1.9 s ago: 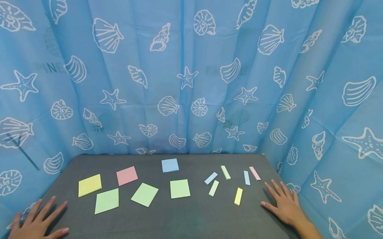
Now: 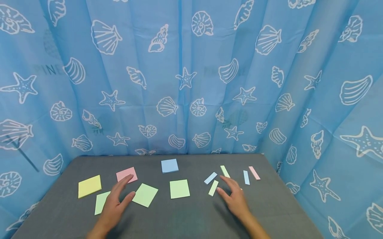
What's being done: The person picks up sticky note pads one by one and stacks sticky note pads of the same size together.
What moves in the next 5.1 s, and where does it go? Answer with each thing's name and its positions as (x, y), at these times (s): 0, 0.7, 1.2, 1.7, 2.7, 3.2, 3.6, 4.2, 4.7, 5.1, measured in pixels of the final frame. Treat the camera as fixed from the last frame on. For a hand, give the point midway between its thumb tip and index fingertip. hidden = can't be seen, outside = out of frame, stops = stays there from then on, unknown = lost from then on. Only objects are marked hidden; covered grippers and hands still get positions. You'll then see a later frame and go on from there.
left hand: (138, 183) (166, 188) (177, 194) (178, 196) (174, 198) (175, 198) (177, 196) (175, 191) stops
right hand: (222, 182) (202, 184) (191, 188) (187, 193) (187, 196) (186, 194) (186, 190) (188, 192) (189, 199) (186, 196)

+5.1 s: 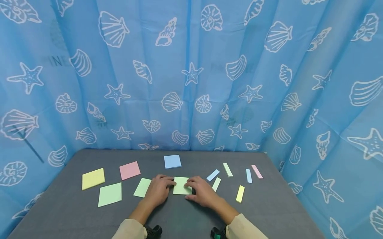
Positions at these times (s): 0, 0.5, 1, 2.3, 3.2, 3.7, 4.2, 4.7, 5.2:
blue square sticky note pad: (172, 161) (172, 161) (172, 161) (172, 161) (172, 161) (171, 165) (168, 170) stops
left hand: (176, 185) (175, 186) (175, 186) (178, 186) (173, 171) (171, 176) (169, 178) (166, 174) (168, 173)

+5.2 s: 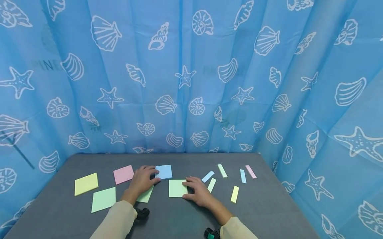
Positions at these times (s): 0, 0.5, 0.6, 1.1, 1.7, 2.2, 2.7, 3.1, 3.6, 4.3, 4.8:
left hand: (163, 176) (164, 178) (164, 178) (163, 177) (163, 177) (163, 174) (161, 171) (160, 171) (159, 171) (156, 162) (162, 168)

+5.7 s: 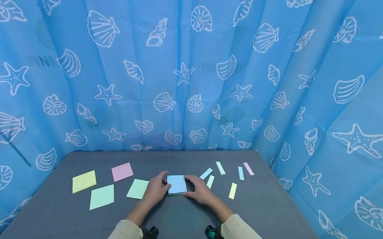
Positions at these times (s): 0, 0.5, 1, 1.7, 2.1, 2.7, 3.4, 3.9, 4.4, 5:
left hand: (174, 179) (178, 189) (175, 186) (173, 185) (173, 185) (173, 185) (172, 185) (157, 186) (149, 192) (147, 192)

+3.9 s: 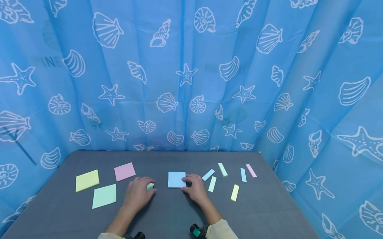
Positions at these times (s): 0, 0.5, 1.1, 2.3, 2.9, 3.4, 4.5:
light green square sticky note pad: (142, 189) (142, 188) (142, 187) (141, 188) (141, 188) (141, 188) (145, 179)
left hand: (159, 186) (151, 192) (149, 192) (146, 188) (138, 192) (137, 194) (139, 177)

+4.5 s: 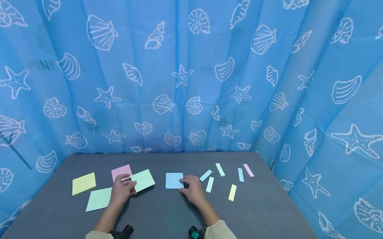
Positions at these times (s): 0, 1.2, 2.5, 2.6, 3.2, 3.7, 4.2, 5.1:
light green square sticky note pad: (142, 181) (166, 179) (174, 179) stops
left hand: (136, 179) (164, 177) (173, 184) (173, 184) (172, 186) (172, 187) (171, 187) (164, 186)

